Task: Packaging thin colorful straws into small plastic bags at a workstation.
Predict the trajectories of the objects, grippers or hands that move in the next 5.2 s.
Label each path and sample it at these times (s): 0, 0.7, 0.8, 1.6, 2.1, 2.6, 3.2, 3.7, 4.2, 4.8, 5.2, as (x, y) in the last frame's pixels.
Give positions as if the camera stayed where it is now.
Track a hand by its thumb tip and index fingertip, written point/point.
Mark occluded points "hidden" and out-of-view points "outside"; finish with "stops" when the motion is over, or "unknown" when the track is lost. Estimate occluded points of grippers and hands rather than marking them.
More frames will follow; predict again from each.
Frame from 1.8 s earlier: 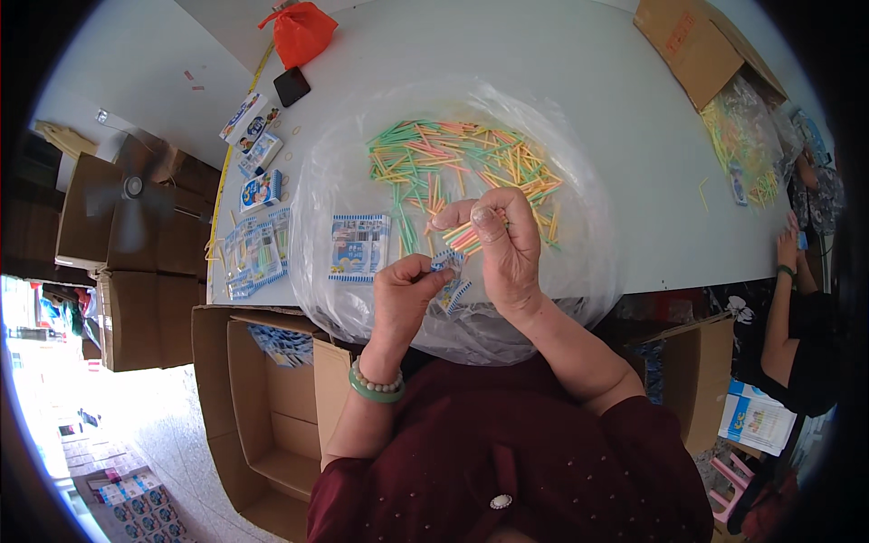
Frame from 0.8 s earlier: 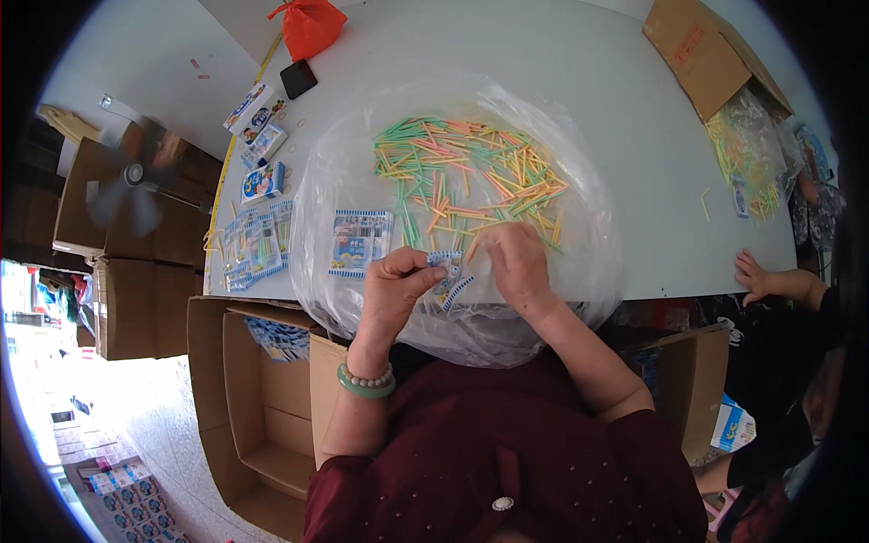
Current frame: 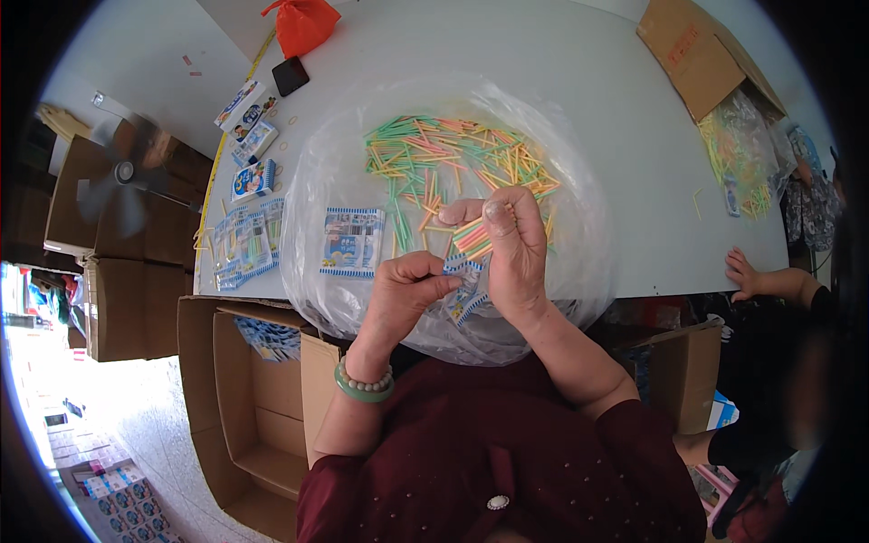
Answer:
small blue printed plastic bag: (464, 288) (462, 285) (461, 287) (449, 265) (458, 248) (432, 255) (250, 238) stops
bunch of colorful straws: (474, 238) (481, 254) (481, 254) hidden hidden hidden hidden hidden hidden hidden hidden
left hand: (457, 283)/(445, 288) (457, 282)/(456, 279) (457, 282)/(455, 280) (441, 254)/(448, 246) (452, 257)/(455, 232) (435, 246)/(439, 242) (309, 237)/(309, 229) (381, 271)/(383, 258) (430, 286)/(433, 273) (399, 251)/(397, 247) (453, 290)/(448, 244)
right hand: (498, 204)/(487, 212) (496, 221)/(492, 230) (493, 218)/(488, 232) (466, 266)/(456, 237) (477, 251)/(466, 235) (443, 259)/(434, 241) (487, 256)/(481, 247) (430, 266)/(430, 263) (473, 241)/(470, 233) (519, 246)/(514, 239) (533, 262)/(522, 258)

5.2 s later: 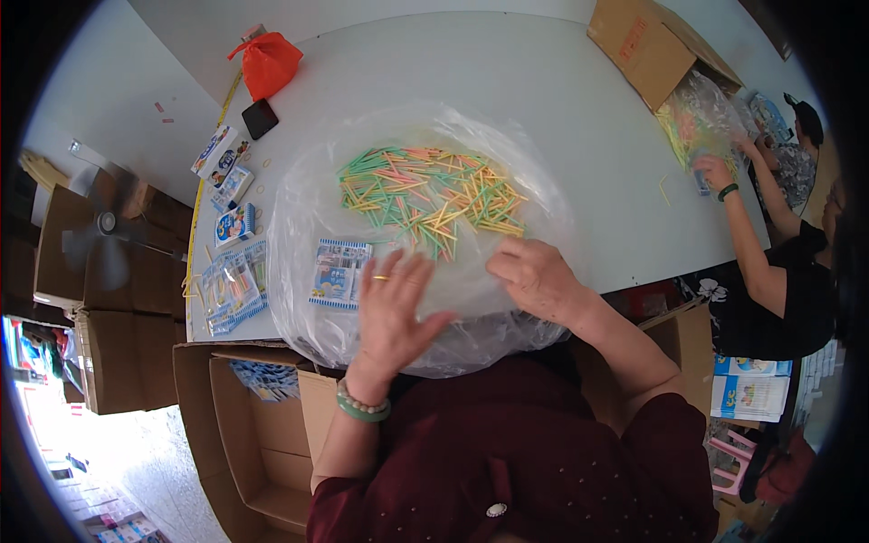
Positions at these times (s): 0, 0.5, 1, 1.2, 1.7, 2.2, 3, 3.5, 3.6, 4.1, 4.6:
small blue printed plastic bag: (341, 273) (341, 273) (341, 273) (341, 273) (341, 273) (341, 273) (341, 273) (341, 273) (341, 273) (345, 272) (330, 256)
bunch of colorful straws: hidden hidden hidden hidden hidden (432, 204) (420, 218) (424, 240) (425, 235) (417, 244) (439, 210)
left hand: (438, 310)/(428, 267) (459, 303)/(481, 289) (469, 319)/(475, 298) (458, 300)/(463, 273) (429, 218)/(425, 204) (430, 212)/(443, 220) (397, 240)/(386, 219) (398, 254)/(392, 232) (359, 253)/(341, 238) (333, 260)/(321, 271) (325, 245)/(331, 247)
right hand: (511, 273)/(500, 270) (491, 211)/(478, 192) (489, 168)/(486, 155) (484, 174)/(481, 160) (454, 213)/(444, 199) (442, 187)/(442, 183) (407, 232)/(410, 213) (409, 247)/(411, 236) (413, 242)/(414, 231) (413, 248)/(412, 239) (433, 210)/(434, 201)

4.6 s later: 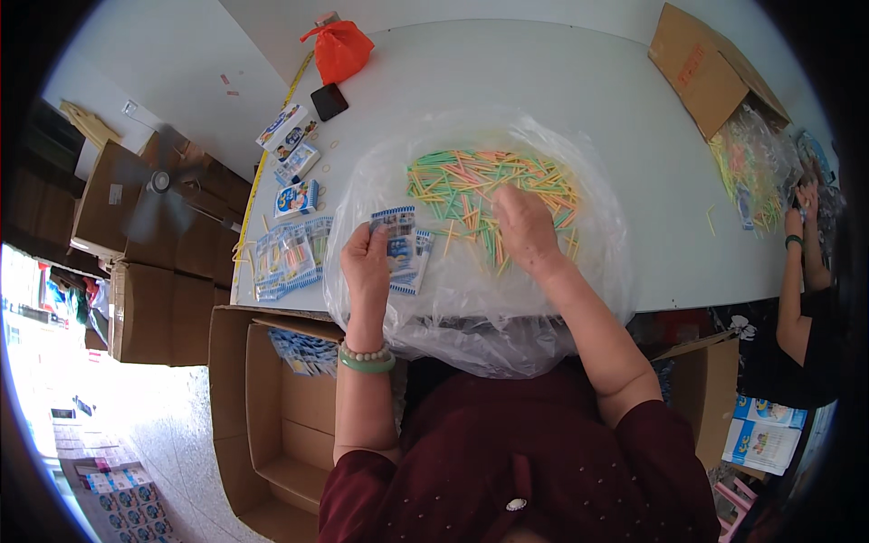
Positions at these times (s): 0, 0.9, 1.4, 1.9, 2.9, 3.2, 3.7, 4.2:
small blue printed plastic bag: (394, 239) (472, 238) (489, 237) (493, 246) (507, 266) (506, 271) (508, 273) (513, 273)
bunch of colorful straws: (500, 210) (485, 235) (504, 240) (505, 247) (504, 237) (518, 242) stops
left hand: (387, 229)/(392, 232) (411, 234)/(392, 209) (476, 249)/(458, 259) (471, 260)/(463, 266) (492, 273)/(479, 279) (495, 276)/(487, 276) (498, 280)/(490, 280) (503, 282)/(495, 281)
right hand: (495, 210)/(496, 201) (478, 236)/(486, 230) (486, 251)/(485, 246) (490, 256)/(494, 248) (516, 206)/(508, 214) (535, 210)/(523, 220) (531, 204)/(519, 216) (546, 205)/(531, 212)

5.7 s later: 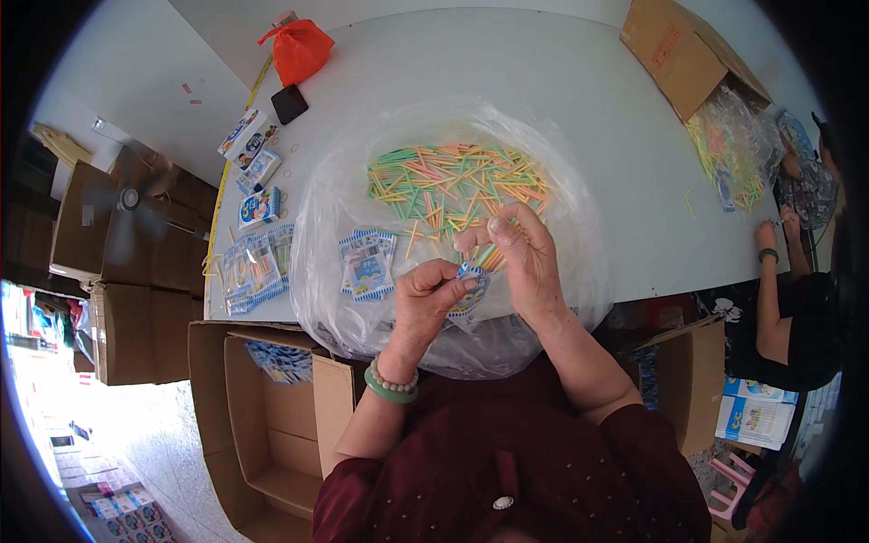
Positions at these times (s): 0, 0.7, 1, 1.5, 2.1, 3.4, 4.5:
small blue printed plastic bag: (467, 291) (474, 286) (466, 286) (445, 234) (449, 257) (265, 261) (265, 261)
left hand: (473, 284)/(465, 281) (476, 280)/(470, 276) (474, 275)/(473, 273) (458, 223)/(471, 218) (450, 258)/(452, 243) (392, 241)/(387, 227) (456, 208)/(468, 217)
right hand: (499, 220)/(491, 231) (490, 226)/(485, 240) (471, 236)/(461, 244) (483, 221)/(474, 199) (444, 264)/(440, 251) (461, 156)/(467, 149) (480, 229)/(475, 207)

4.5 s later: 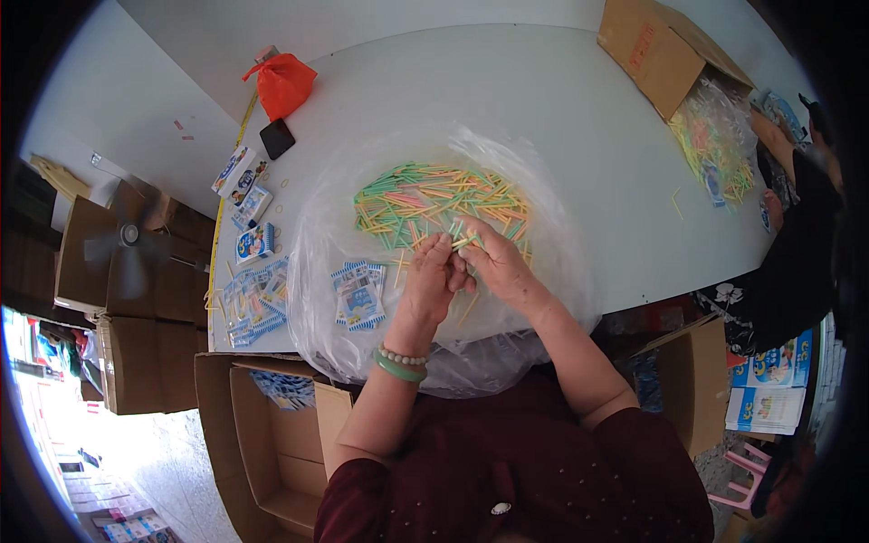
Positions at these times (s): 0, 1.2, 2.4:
small blue printed plastic bag: (358, 295) (358, 295) (366, 271)
bunch of colorful straws: (458, 244) (480, 257) (465, 263)
left hand: (441, 235)/(454, 243) (479, 267)/(468, 243) (354, 283)/(353, 279)
right hand: (466, 253)/(460, 232) (474, 266)/(477, 261) (455, 272)/(446, 247)

